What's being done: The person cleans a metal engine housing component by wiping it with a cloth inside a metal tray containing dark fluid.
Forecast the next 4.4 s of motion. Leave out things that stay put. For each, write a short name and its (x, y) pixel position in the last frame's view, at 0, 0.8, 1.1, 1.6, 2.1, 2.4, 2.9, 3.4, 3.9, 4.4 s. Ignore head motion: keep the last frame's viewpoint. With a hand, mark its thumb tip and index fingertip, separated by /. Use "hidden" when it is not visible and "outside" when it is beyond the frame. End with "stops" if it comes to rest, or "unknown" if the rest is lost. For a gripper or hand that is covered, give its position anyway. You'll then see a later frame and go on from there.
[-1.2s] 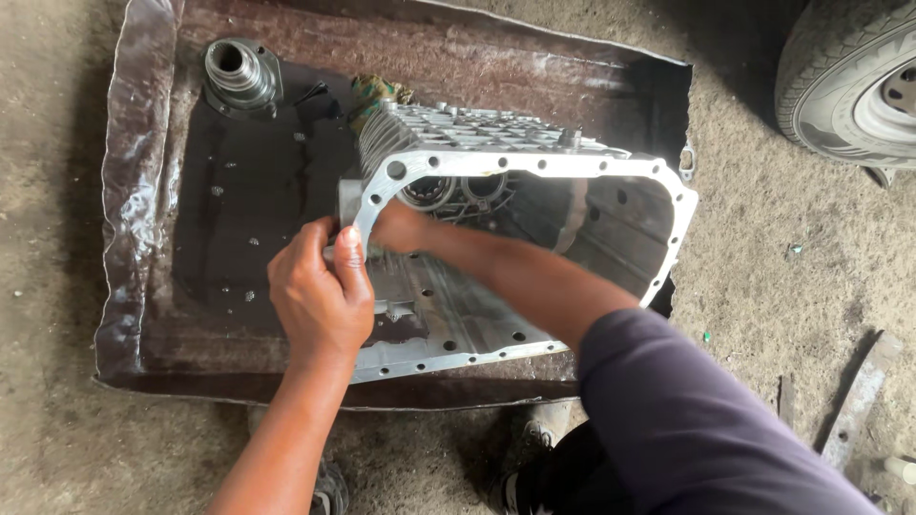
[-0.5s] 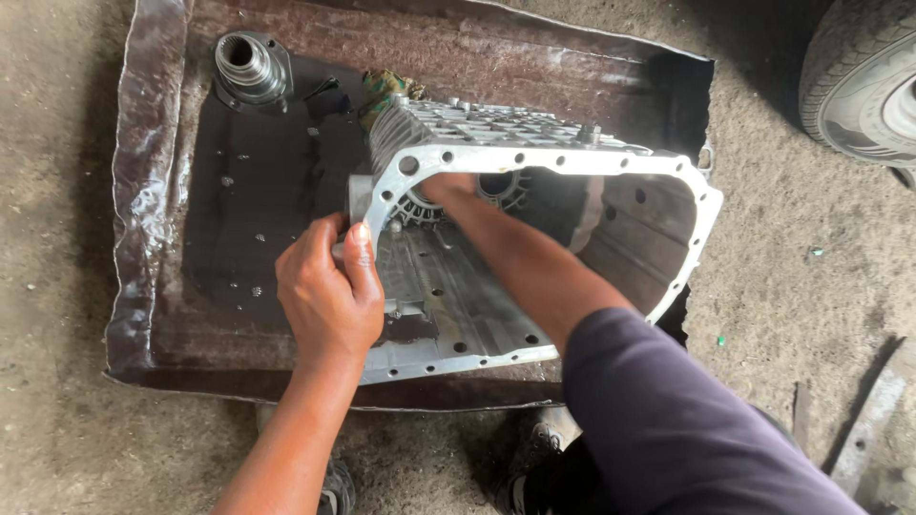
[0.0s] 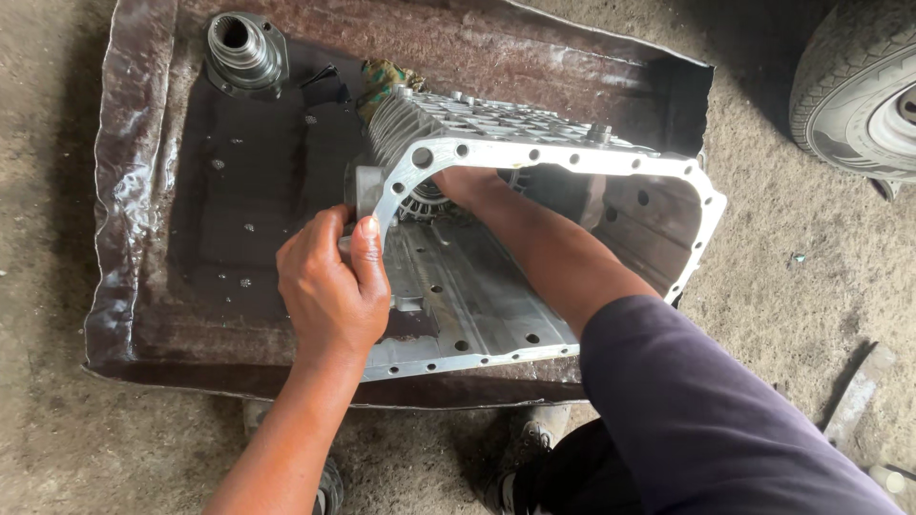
olive patterned wiping cloth: hidden hidden (433, 216) (424, 224) (415, 224) (410, 224) (403, 223) (410, 214) (455, 211) (455, 211)
left hand: (371, 221)/(356, 219) (371, 212)/(361, 215) (367, 214)/(360, 220) (359, 215)/(357, 224) (365, 216)/(357, 219) (362, 213)/(355, 217) (359, 213)/(352, 219) (361, 206)/(358, 214) (366, 166)/(356, 181) (358, 172)/(348, 184)
right hand: (422, 169)/(425, 163) (396, 173)/(403, 168) (431, 200)/(419, 193) (401, 199)/(394, 189) (357, 206)/(359, 206) (358, 191)/(360, 196) (364, 169)/(364, 171) (367, 167)/(367, 172) (787, 301)/(734, 287) (732, 261)/(711, 257)

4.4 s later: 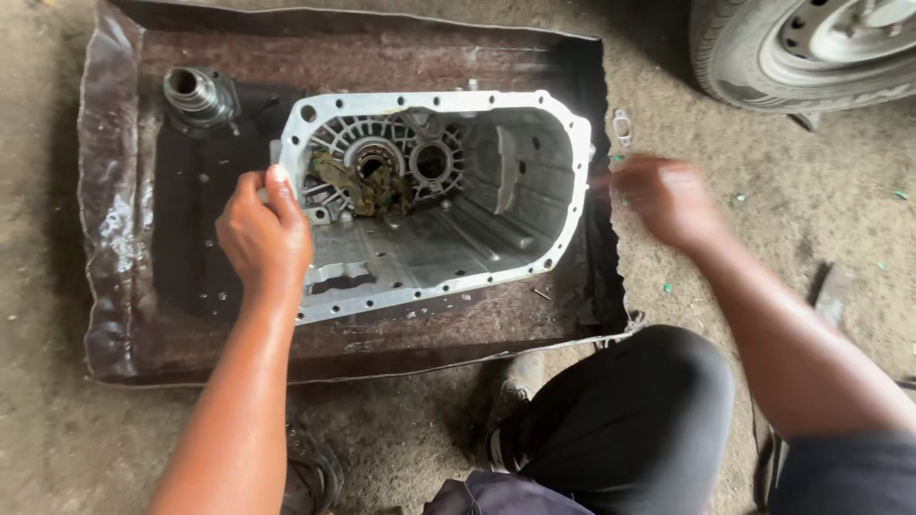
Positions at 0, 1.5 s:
olive patterned wiping cloth: (365, 187) (357, 263)
right hand: (621, 190)/(606, 193) (343, 261)/(339, 249)

